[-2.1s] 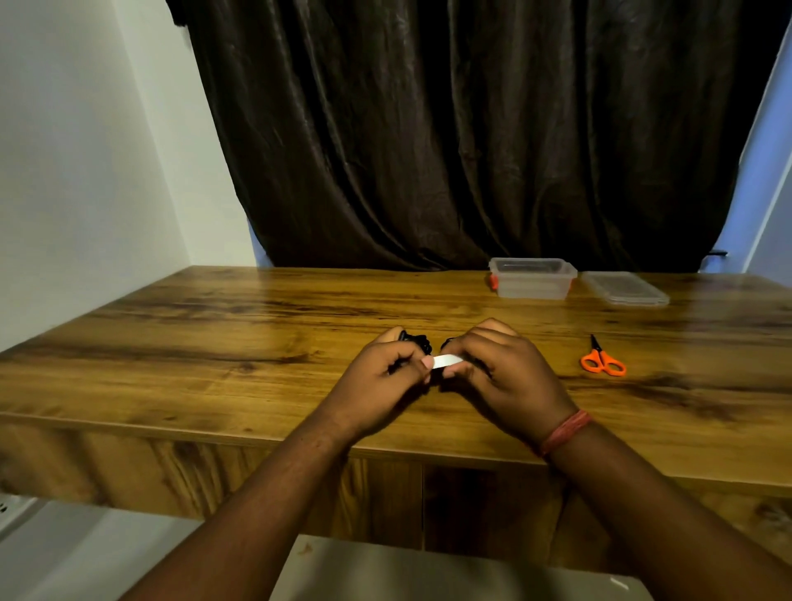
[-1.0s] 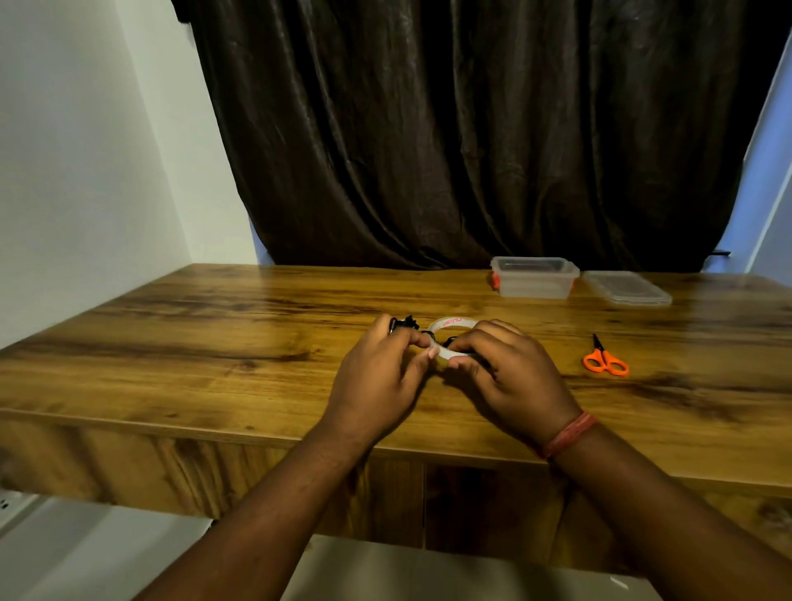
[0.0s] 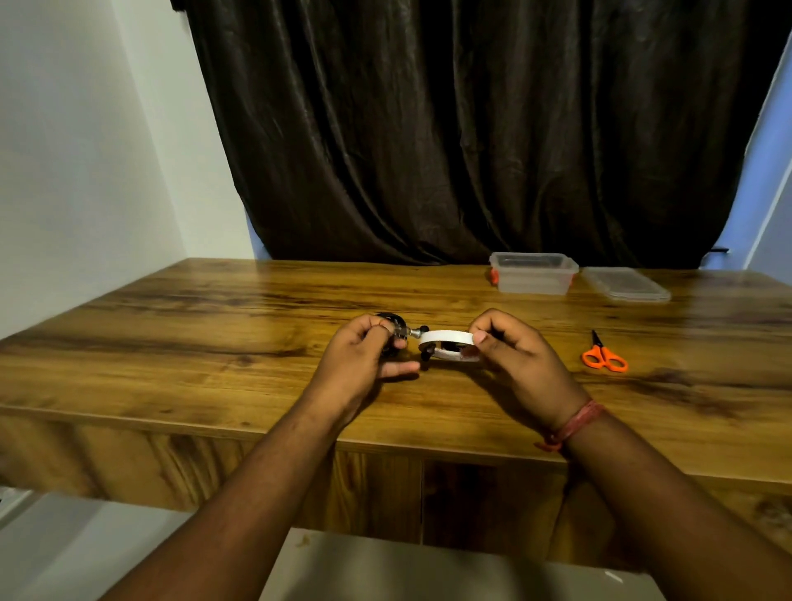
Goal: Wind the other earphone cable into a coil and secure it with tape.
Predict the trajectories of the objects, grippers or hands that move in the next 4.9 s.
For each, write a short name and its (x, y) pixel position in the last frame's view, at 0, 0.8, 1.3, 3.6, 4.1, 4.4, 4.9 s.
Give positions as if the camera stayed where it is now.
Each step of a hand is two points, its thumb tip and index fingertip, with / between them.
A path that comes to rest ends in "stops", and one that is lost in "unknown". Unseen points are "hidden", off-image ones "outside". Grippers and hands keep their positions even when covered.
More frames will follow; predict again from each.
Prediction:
black coiled earphones: (396, 330) (392, 345) (387, 331) (364, 322) stops
roll of clear tape: (450, 346) (452, 354) (441, 348) (400, 348) (410, 347) (420, 344) (403, 352)
orange-handled scissors: (603, 354) (603, 354) (603, 354) (351, 358) (359, 352) (375, 351) (522, 340)
left hand: (388, 325)/(397, 332) (380, 329)/(390, 331) (378, 319)/(385, 323) (364, 315)/(375, 323) (364, 317)/(378, 320) stops
right hand: (472, 334)/(471, 350) (479, 331)/(468, 336) (472, 342)/(463, 345) (382, 350)/(335, 366) (386, 346)/(352, 352) (393, 348)/(369, 352) (524, 358)/(529, 355)

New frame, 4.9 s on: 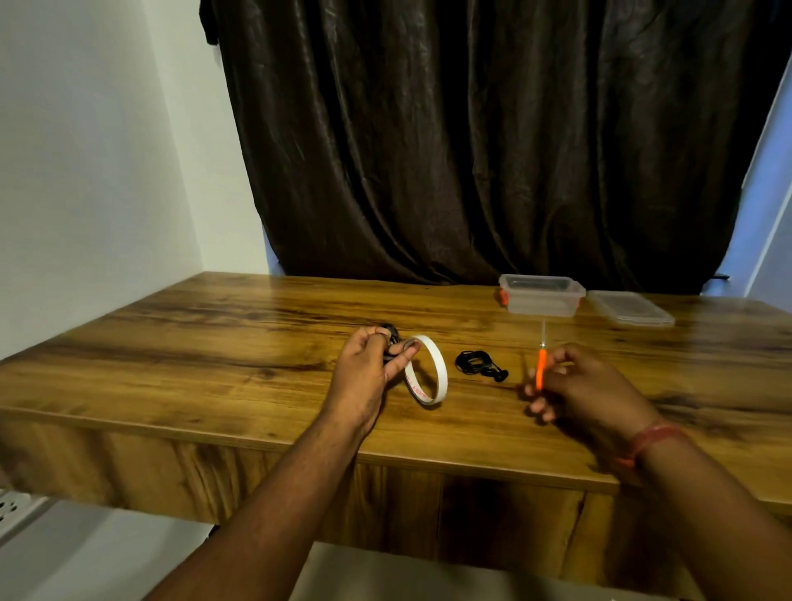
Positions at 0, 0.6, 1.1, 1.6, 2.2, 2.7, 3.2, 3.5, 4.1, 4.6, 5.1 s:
black coiled earphones: (389, 340) (393, 339) (393, 339) (395, 339) (394, 344) (397, 345) (425, 351) (430, 356) (441, 381) stops
roll of clear tape: (426, 369) (428, 373) (428, 373) (432, 370) (540, 369) (543, 364) stops
orange-handled scissors: (542, 361) (587, 358) (599, 371) (613, 387) stops
left hand: (384, 335)/(394, 335) (388, 335)/(398, 336) (387, 336)/(399, 336) (386, 335)/(395, 335) (382, 332)/(391, 333) (386, 333)/(395, 333) (419, 351)/(429, 356) (428, 353)/(437, 363) (436, 355)/(441, 372) (442, 352)/(447, 381) (436, 356)/(442, 361)
right hand: (539, 378)/(544, 375) (581, 373)/(599, 377) (523, 337)/(533, 346) (436, 372)/(423, 365) (550, 380)/(536, 374) (552, 377)/(534, 362) (439, 359)/(435, 351) (435, 364)/(438, 365) (474, 340)/(474, 343) (457, 349)/(459, 353) (458, 350)/(460, 353)

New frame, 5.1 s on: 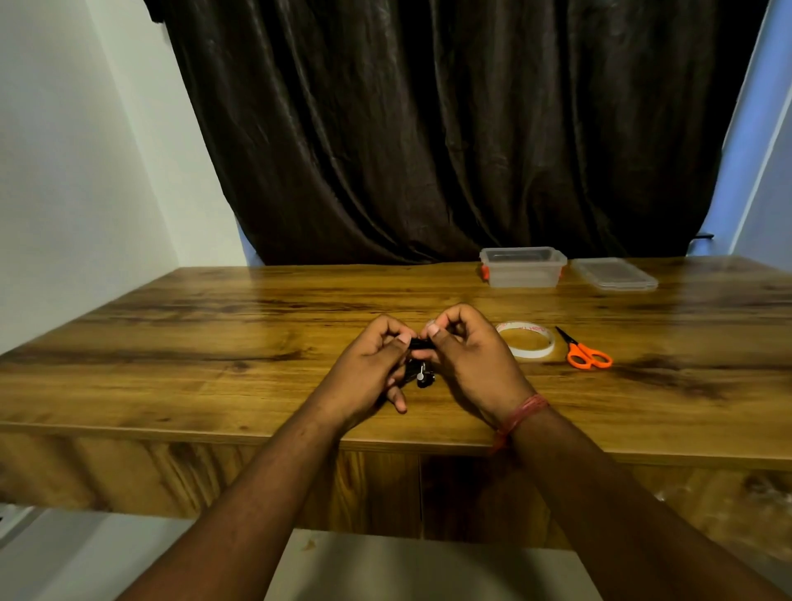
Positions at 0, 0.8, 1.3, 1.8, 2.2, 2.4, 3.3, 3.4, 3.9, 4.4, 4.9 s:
left hand: (407, 336)/(414, 340) (407, 339)/(406, 342) (407, 339)/(404, 347) (409, 340)/(406, 350) (403, 337)/(401, 346) (399, 334)/(397, 340) (413, 338)/(399, 342) (412, 342)/(399, 342) (413, 352)/(401, 341) (415, 348)/(405, 347) (420, 350)/(418, 348)
right hand: (430, 328)/(431, 331) (430, 338)/(418, 335) (428, 345)/(420, 340) (418, 348)/(416, 350) (403, 350)/(404, 342) (393, 359)/(399, 340) (417, 352)/(407, 339) (417, 353)/(407, 339) (420, 354)/(408, 338) (414, 351)/(411, 341) (417, 348)/(408, 346)

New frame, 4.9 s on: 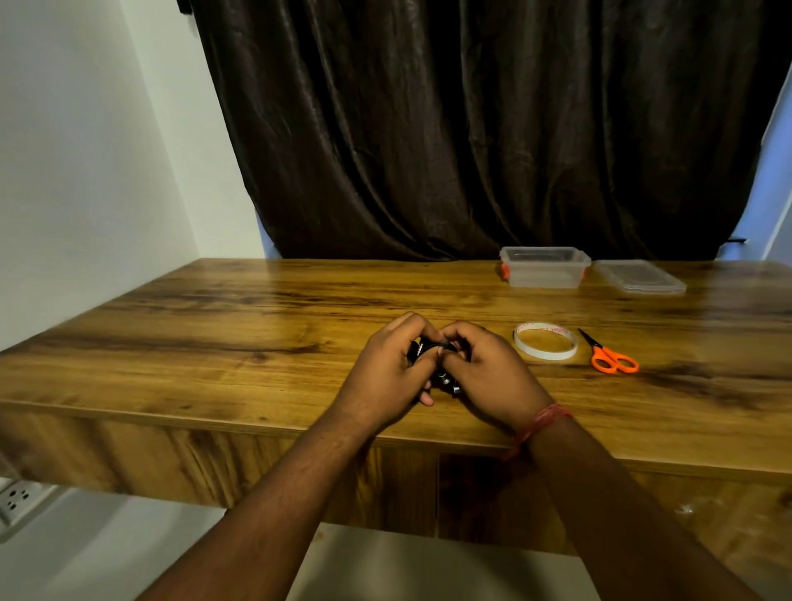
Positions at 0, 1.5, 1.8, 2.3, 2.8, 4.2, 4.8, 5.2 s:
black coiled earphones: (437, 366) (453, 379) (452, 377) (446, 371) (438, 372) (437, 356) (448, 357) (434, 358)
left hand: (441, 348)/(439, 346) (450, 365)/(452, 363) (452, 364)/(450, 364) (441, 351)/(434, 350) (434, 347)/(423, 347) (429, 337)/(429, 338) (432, 341)/(436, 336) (426, 340)/(429, 331)
right hand: (437, 346)/(429, 343) (454, 346)/(455, 329) (454, 346)/(460, 319) (449, 336)/(454, 307) (447, 345)/(435, 308) (441, 352)/(447, 324) (454, 324)/(447, 324) (445, 336)/(450, 318)

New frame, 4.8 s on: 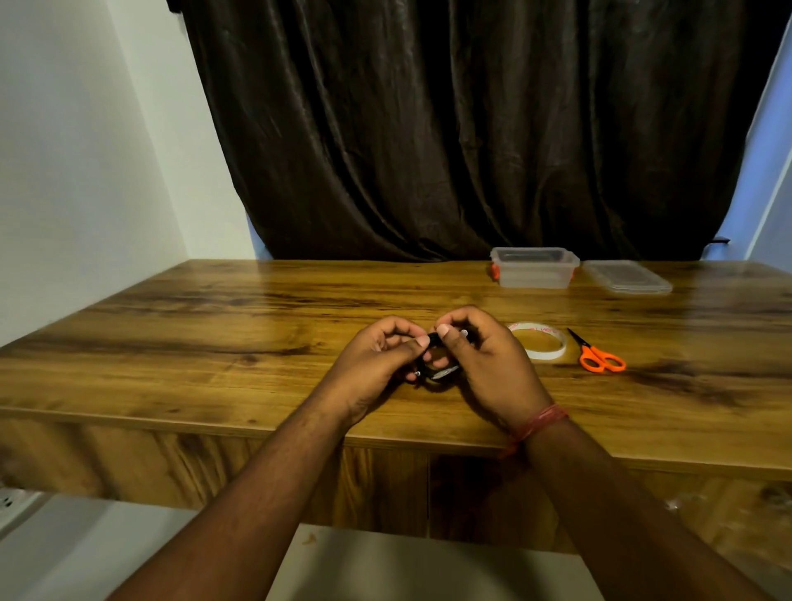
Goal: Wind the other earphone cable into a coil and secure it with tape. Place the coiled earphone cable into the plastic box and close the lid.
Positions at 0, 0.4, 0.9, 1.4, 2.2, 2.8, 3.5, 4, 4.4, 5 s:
black coiled earphones: (438, 358) (425, 359) (434, 360) (430, 358) (433, 362) (417, 349) (410, 339) stops
left hand: (423, 342)/(427, 336) (417, 341)/(420, 332) (421, 343)/(423, 334) (417, 345)/(420, 336) (423, 349)/(429, 337) (399, 331)/(399, 331) (394, 328)/(404, 328) (373, 330)/(378, 311) (377, 338)/(377, 316) (421, 288)/(400, 265)
right hand: (445, 324)/(437, 325) (436, 336)/(440, 319) (441, 340)/(437, 331) (440, 340)/(440, 338) (438, 338)/(436, 335) (430, 351)/(427, 318) (412, 365)/(412, 329) (419, 375)/(410, 370) (407, 420)/(408, 395) (481, 311)/(479, 316)

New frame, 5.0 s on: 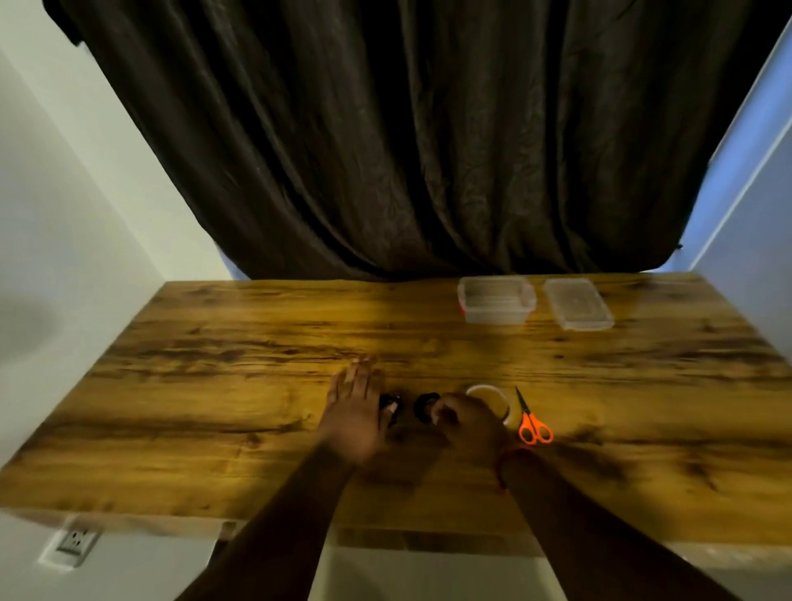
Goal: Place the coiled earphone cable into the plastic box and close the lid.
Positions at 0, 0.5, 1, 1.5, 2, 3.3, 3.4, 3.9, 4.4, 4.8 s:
black coiled earphones: (391, 408) (391, 408) (383, 409) (418, 331) (482, 290) (451, 301) (451, 301) (451, 301) hidden hidden
black coiled earphones: (427, 406) (427, 406) (427, 406) (427, 406) (427, 406) (426, 406) (427, 411) (452, 341) (477, 293) (476, 302)
left hand: (390, 395)/(372, 358) (368, 402)/(354, 375) (383, 422)/(372, 412) (401, 327)/(398, 326) (466, 287)/(465, 290) (403, 336)/(406, 335) (402, 344)/(407, 344) (443, 332)/(444, 331) (463, 288)/(466, 289) (476, 305)/(472, 302)
right hand: (440, 412)/(439, 406) (427, 401)/(435, 364) (390, 404)/(391, 387) (433, 332)/(431, 324) (495, 287)/(493, 284) (427, 398)/(423, 378) (430, 399)/(422, 379) (458, 330)/(457, 327) (487, 289)/(486, 284) (483, 298)/(480, 295)

